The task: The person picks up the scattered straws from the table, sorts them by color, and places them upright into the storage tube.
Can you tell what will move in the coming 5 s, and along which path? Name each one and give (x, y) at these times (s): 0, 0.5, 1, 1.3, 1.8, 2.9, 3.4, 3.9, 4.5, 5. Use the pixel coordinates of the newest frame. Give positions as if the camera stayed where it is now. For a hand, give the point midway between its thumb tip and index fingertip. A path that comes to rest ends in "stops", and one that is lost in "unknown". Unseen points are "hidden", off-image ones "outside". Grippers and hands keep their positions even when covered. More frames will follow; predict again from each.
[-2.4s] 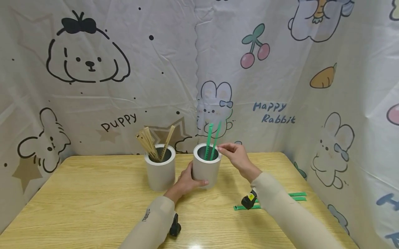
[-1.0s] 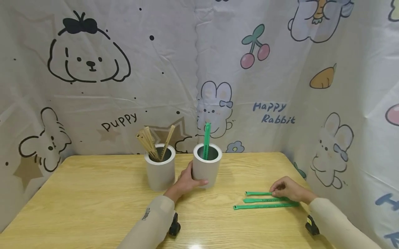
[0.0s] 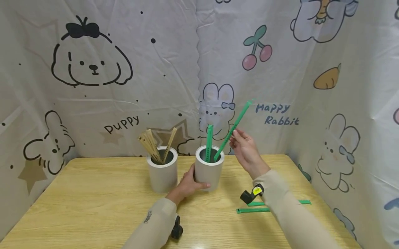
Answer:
green wrapped straw: (261, 203) (261, 203) (261, 203) (271, 203) (273, 202) (234, 133) hidden hidden hidden hidden
right hand: (232, 131) (232, 157) (255, 186) (267, 196) (269, 199) (234, 130) (232, 152) (257, 181) (270, 206) (269, 204)

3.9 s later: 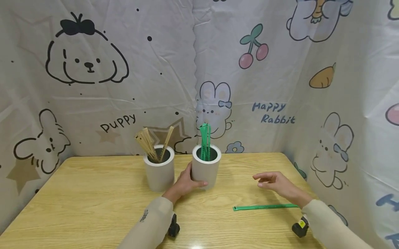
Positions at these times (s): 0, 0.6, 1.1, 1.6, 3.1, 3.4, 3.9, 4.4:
green wrapped straw: (266, 207) (266, 205) (265, 204) (272, 141) (222, 138) (219, 138) (216, 138) (211, 142)
right hand: (253, 179) (267, 203) (265, 201) (266, 147) (218, 147) (216, 148) stops

